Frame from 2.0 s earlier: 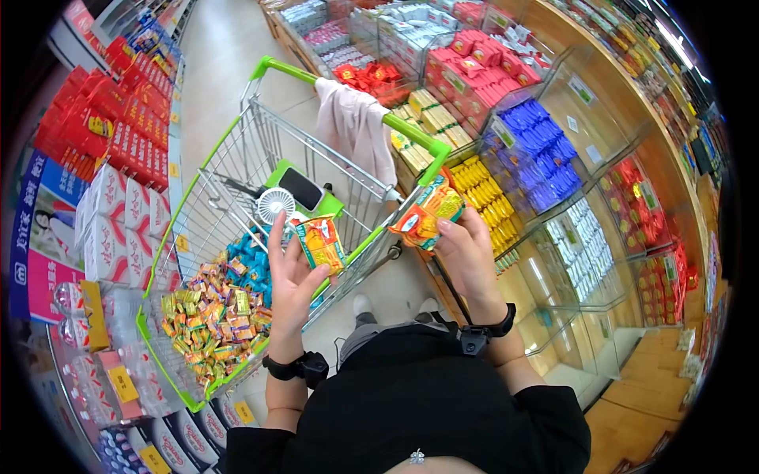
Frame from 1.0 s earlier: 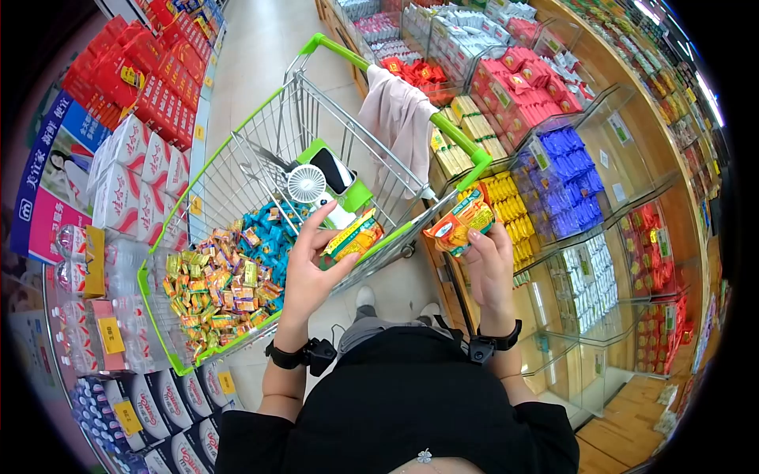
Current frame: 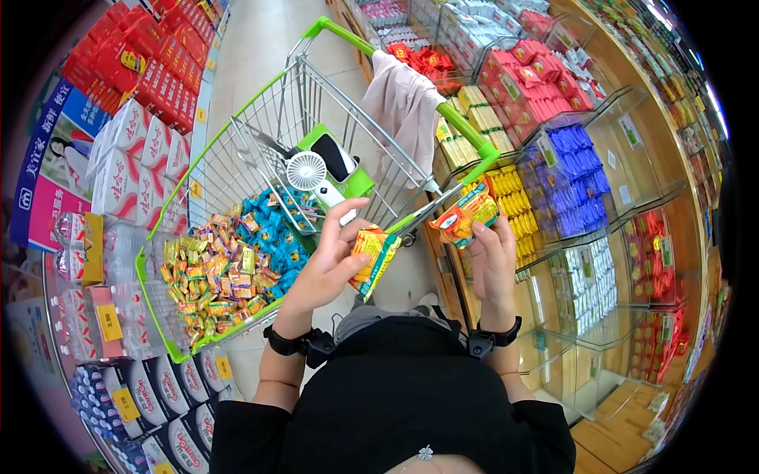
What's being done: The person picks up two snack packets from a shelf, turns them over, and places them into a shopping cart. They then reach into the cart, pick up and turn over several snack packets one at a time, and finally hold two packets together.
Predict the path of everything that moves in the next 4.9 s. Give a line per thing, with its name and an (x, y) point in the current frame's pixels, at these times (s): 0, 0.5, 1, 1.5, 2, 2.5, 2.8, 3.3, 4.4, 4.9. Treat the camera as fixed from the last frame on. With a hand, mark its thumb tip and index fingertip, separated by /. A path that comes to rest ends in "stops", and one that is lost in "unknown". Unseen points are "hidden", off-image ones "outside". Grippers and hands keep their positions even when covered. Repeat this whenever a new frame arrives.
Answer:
orange and yellow snack packet: (372, 258) (397, 264) (388, 255) (394, 242) (435, 257) (529, 284) (554, 290) (533, 290) (506, 272) (507, 270)
orange and yellow snack packet: (466, 213) (461, 210) (443, 214) (399, 223) (435, 247) (532, 277) (557, 286) (522, 301) (475, 298) (467, 297)
left hand: (371, 257)/(355, 194) (382, 288)/(384, 222) (375, 279)/(377, 223) (381, 255)/(384, 226) (412, 268)/(434, 245) (515, 283)/(529, 257) (543, 286)/(554, 267) (524, 286)/(529, 274) (498, 273)/(503, 259) (499, 272)/(502, 258)
right hand: (476, 221)/(472, 196) (471, 213)/(468, 191) (452, 219)/(452, 196) (418, 232)/(404, 209) (433, 273)/(439, 240) (528, 296)/(536, 274) (551, 299)/(560, 283) (526, 305)/(527, 294) (479, 302)/(481, 297) (473, 302)/(472, 303)

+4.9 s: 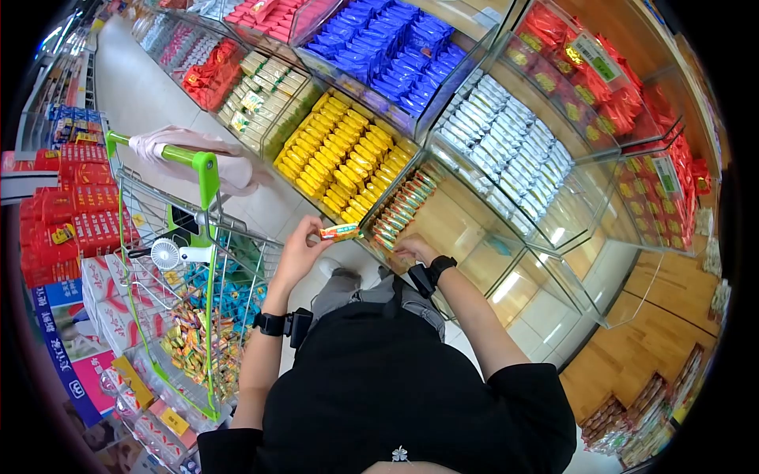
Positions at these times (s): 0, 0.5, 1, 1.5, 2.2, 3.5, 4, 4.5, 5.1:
orange and yellow snack packet: (339, 231) (338, 232) (338, 231) (338, 234) (296, 285) (353, 251) (420, 229) (447, 210) (444, 202)
orange and yellow snack packet: (385, 243) (385, 243) (378, 240) (378, 230) stops
left hand: (330, 239)/(321, 225) (329, 240)/(320, 225) (329, 239)/(320, 225) (328, 241)/(321, 227) (283, 288)/(282, 269) (339, 267)/(329, 246) (402, 228)/(404, 217) (424, 240)/(429, 237) (416, 230)/(420, 228)
right hand: (395, 244)/(395, 245) (394, 238)/(396, 238) (393, 233)/(390, 236) (396, 238)/(397, 245) (315, 295)/(300, 269) (353, 258)/(358, 234) (424, 239)/(432, 232) (447, 215)/(453, 214) (443, 207)/(452, 205)

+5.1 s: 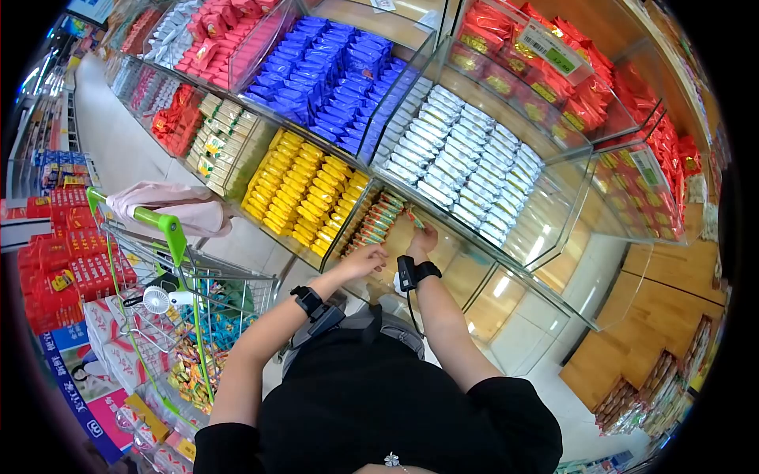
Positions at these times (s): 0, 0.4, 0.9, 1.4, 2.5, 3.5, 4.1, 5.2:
left hand: (382, 257)/(387, 253) (376, 258)/(381, 256) (363, 254)/(370, 251) (354, 292)/(358, 285) (208, 380)/(203, 371) (175, 401)/(172, 395) (191, 411)/(192, 408) (201, 408)/(201, 409)
right hand: (414, 224)/(423, 221) (412, 214)/(424, 215) (415, 221)/(423, 214) (395, 225)/(392, 223) (205, 377)/(201, 375) (185, 396)/(180, 394) (178, 398)/(172, 395) (176, 397)/(172, 394)

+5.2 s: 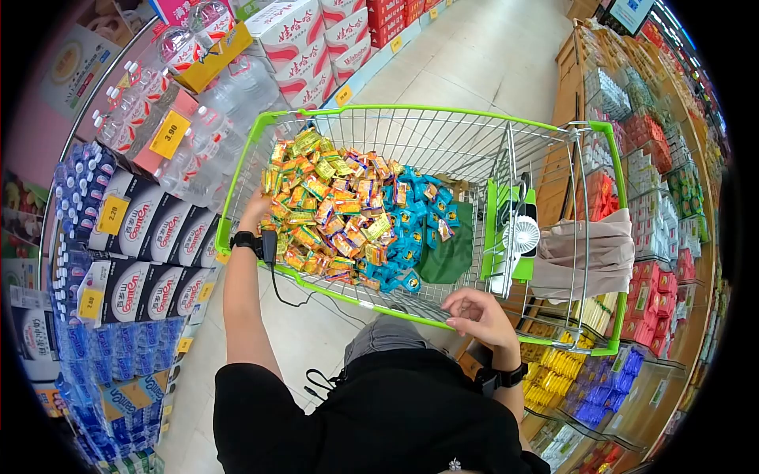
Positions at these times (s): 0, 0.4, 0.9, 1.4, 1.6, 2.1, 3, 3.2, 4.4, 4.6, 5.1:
orange and yellow snack packet: hidden hidden hidden hidden hidden (334, 211) (470, 286) (476, 287) (495, 297) (494, 293) (496, 288)
orange and yellow snack packet: hidden hidden hidden hidden hidden (340, 217) (495, 329) (505, 339) (538, 316) (544, 310) (549, 317)
left hand: (273, 195)/(266, 187) (275, 207)/(266, 204) (297, 205)/(287, 208) (305, 207)/(296, 210) (302, 207)/(297, 213) (327, 208)/(321, 220) (450, 293)/(465, 282) (456, 293)/(468, 275) (477, 297)/(479, 283) (476, 292)/(477, 281) (479, 290)/(480, 273)
right hand: (448, 321)/(446, 306) (447, 321)/(445, 305) (450, 324)/(447, 306) (451, 332)/(447, 313) (449, 334)/(446, 315) (448, 334)/(444, 315) (502, 341)/(515, 325) (520, 338)/(525, 327) (523, 330)/(548, 296) (531, 324)/(547, 295) (560, 317)/(568, 298)

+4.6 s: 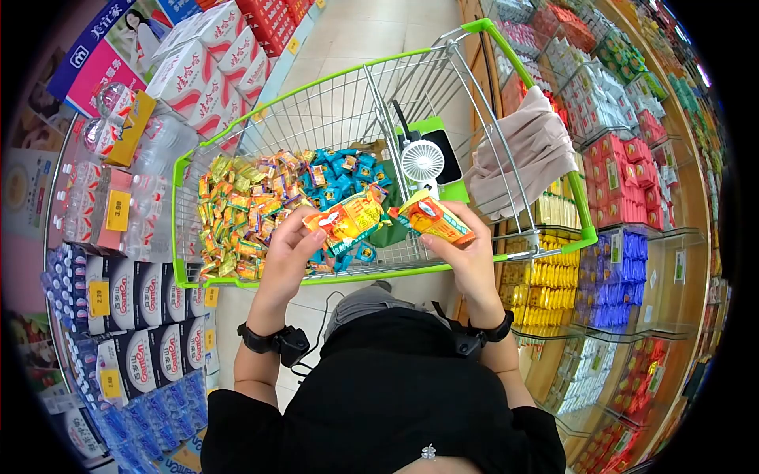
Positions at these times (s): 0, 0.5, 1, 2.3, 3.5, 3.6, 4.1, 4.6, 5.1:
orange and yellow snack packet: (349, 220) (353, 215) (361, 213) (413, 229) (547, 320) (562, 339) (579, 394) (551, 392) (519, 378)
orange and yellow snack packet: (433, 219) (441, 224) (443, 226) (422, 250) (546, 336) (560, 353) (576, 401) (549, 396) (515, 383)
left hand: (322, 226)/(326, 216) (327, 223)/(329, 208) (335, 218)/(337, 207) (379, 240)/(390, 219) (522, 333)/(542, 309) (541, 350)/(560, 330) (566, 395)/(579, 382) (543, 390)/(552, 380) (514, 376)/(514, 367)
right hand: (422, 240)/(431, 202) (451, 219)/(458, 195) (456, 221)/(460, 201) (431, 259)/(446, 238) (534, 338)/(557, 314) (547, 353)/(568, 336) (566, 402)/(580, 394) (539, 400)/(549, 395) (514, 387)/(517, 383)

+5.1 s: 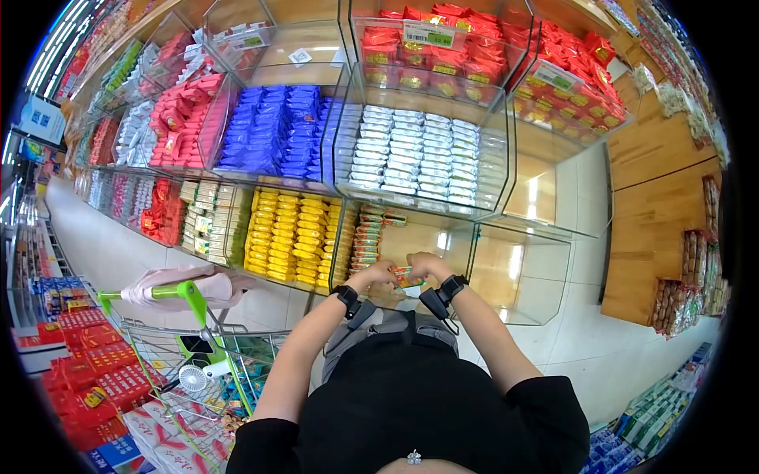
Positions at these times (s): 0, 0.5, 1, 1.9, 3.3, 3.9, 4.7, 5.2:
orange and yellow snack packet: (403, 273) (400, 240) hidden hidden (393, 230) (393, 230) hidden hidden
orange and yellow snack packet: (407, 282) (399, 246) hidden hidden (391, 238) (391, 238) hidden hidden
left hand: (399, 281)/(394, 271) (396, 250)/(394, 250) (400, 238)/(399, 235) (392, 236)/(389, 233) (362, 260)/(372, 252) (253, 371)/(259, 355) (232, 451)/(229, 443) (242, 470)/(239, 464)
right hand: (413, 281)/(415, 268) (403, 251)/(411, 231) (402, 241)/(405, 235) (397, 235)/(405, 228) (400, 238)/(408, 221) (310, 361)/(305, 352) (252, 437)/(257, 434) (243, 452)/(248, 452)

